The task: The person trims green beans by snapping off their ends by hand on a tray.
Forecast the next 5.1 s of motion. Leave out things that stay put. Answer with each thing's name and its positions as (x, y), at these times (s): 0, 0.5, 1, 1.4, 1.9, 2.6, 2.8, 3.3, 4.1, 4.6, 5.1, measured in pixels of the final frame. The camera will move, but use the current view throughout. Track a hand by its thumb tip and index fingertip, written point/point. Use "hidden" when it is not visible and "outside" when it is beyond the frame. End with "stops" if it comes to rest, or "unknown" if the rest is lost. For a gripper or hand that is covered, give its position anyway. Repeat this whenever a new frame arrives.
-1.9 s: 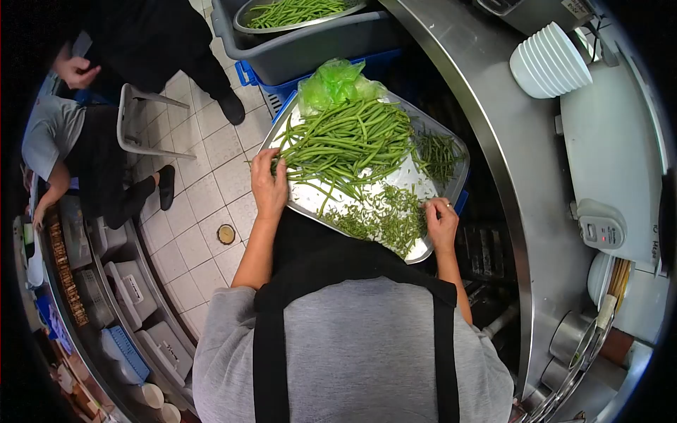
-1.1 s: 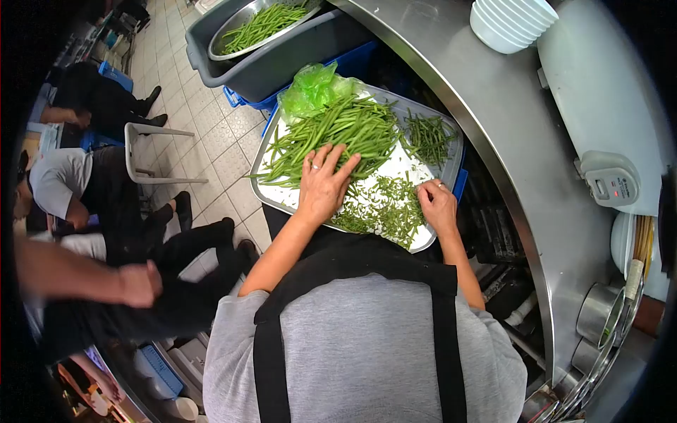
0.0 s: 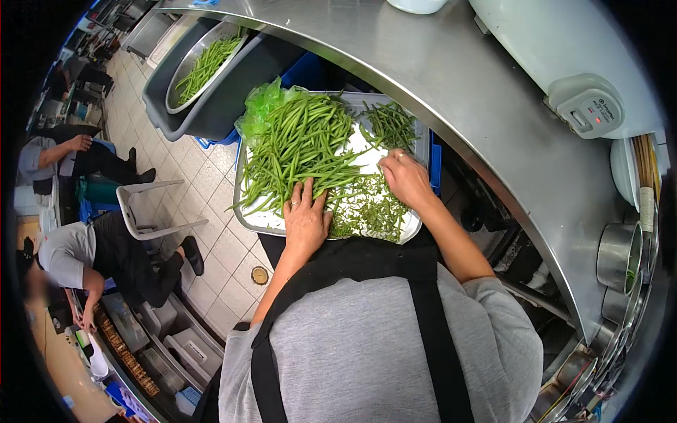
bunch of green beans: hidden hidden hidden hidden hidden hidden hidden (296, 194) (304, 203) (340, 218) (296, 202)
green bean: hidden hidden hidden hidden hidden hidden hidden hidden hidden (355, 206) (326, 209)
left hand: (328, 213)/(324, 191) (322, 224)/(319, 202) (316, 212)/(316, 193) (319, 226)/(317, 219) (323, 222)/(322, 209) (331, 224)/(331, 220) (331, 221)/(330, 217) (285, 194)/(295, 187) (310, 204)/(314, 201) (350, 219)/(343, 222) (307, 197)/(316, 197)
right hand: (385, 167)/(385, 165) (390, 131)/(384, 124) (409, 186)/(410, 183) (399, 178)/(402, 176) (357, 203)/(361, 202) (356, 204)/(353, 203) (359, 184)/(358, 187) (337, 211)/(332, 205) (363, 202)/(362, 197) (362, 208)/(360, 203) (344, 218)/(341, 213)

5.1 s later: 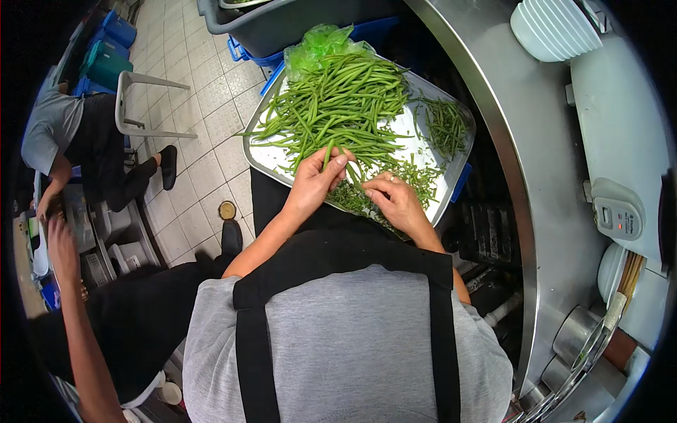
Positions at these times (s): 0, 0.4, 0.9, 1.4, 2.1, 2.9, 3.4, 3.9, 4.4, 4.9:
bunch of green beans: (329, 155) (318, 157) (245, 170) (331, 175) (286, 157) (235, 172) (300, 172) (291, 162) (294, 166) (248, 161)
green bean: hidden hidden hidden hidden hidden (312, 142) (314, 159) (326, 165) (333, 167) hidden
left hand: (345, 156)/(352, 161) (336, 158)/(343, 159) (250, 154)/(254, 155) (337, 179)/(340, 165) (305, 147)/(316, 152) (242, 153)/(257, 159) (312, 171)/(308, 162) (309, 154)/(317, 157) (316, 158)/(321, 159) (261, 143)/(264, 147)
right hand: (367, 194)/(364, 186) (373, 189)/(369, 191) (317, 148)/(327, 140) (350, 172)/(349, 164) (346, 196)/(344, 194) (318, 141)/(315, 136) (325, 162)/(317, 156) (352, 171)/(346, 166) (354, 173)/(348, 176) (328, 175)/(326, 170)

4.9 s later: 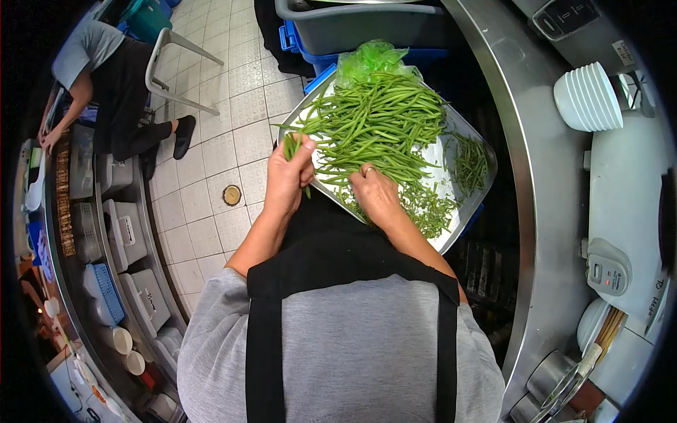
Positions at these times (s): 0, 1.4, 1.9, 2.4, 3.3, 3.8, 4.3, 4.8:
bunch of green beans: (292, 153) (319, 166) (335, 171) (348, 186) (310, 158) (355, 191) (338, 168) (331, 167)
green bean: (351, 177) (355, 174) (378, 176) hidden hidden hidden hidden hidden
green bean: hidden hidden hidden hidden (341, 194) (371, 189) (370, 178) (364, 183)
left hand: (309, 140)/(311, 144) (329, 150)/(343, 151) (354, 164)/(366, 175) (370, 186)/(372, 200) (334, 148)/(338, 155) (367, 201)/(362, 191) (362, 167)/(360, 178) (355, 164)/(359, 170)
right hand: (356, 185)/(356, 180) (379, 194)/(378, 191) (405, 179)/(401, 178) (386, 192)/(382, 184) (344, 209)/(352, 204) (382, 195)/(382, 192) (390, 194)/(389, 182) (383, 195)/(382, 195)

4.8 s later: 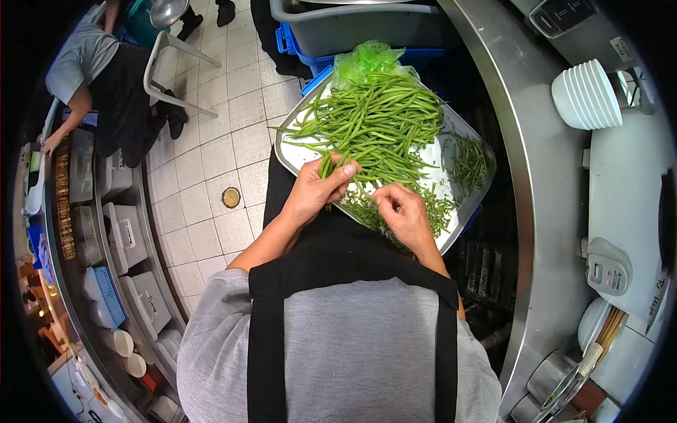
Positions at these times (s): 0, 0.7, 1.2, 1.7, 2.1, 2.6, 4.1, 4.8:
bunch of green beans: (327, 169) (312, 163) (347, 185) (340, 175) (329, 170) (322, 166) (340, 171) (341, 175)
green bean: hidden (349, 183) (369, 185) (376, 184) (363, 188) (375, 176) hidden hidden
green bean: hidden hidden hidden hidden hidden hidden (371, 182) (384, 186)
left hand: (351, 166)/(356, 172) (338, 159)/(336, 160) (358, 194)/(356, 182) (363, 180)/(361, 184) (355, 168)/(358, 169) (348, 160)/(351, 164) (365, 173)/(363, 177) (364, 178)/(366, 176)
right hand: (380, 197)/(379, 197) (368, 188)/(368, 182) (380, 194)/(383, 188) (397, 189)/(396, 182) (374, 205)/(376, 200) (408, 183)/(403, 187) (388, 200)/(382, 186) (407, 193)/(402, 196)

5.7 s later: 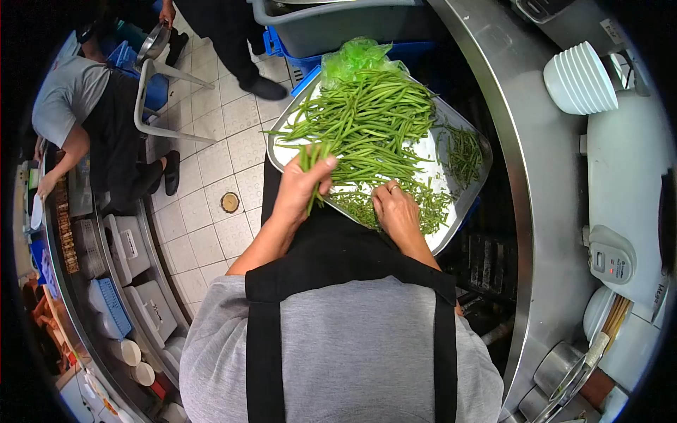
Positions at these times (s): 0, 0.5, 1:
bunch of green beans: (313, 165) (351, 188) (353, 189)
left hand: (334, 159)/(328, 161) (364, 199)/(362, 189) (370, 198)/(368, 200)
right hand: (376, 199)/(379, 195) (384, 198)/(386, 191) (400, 187)/(397, 185)

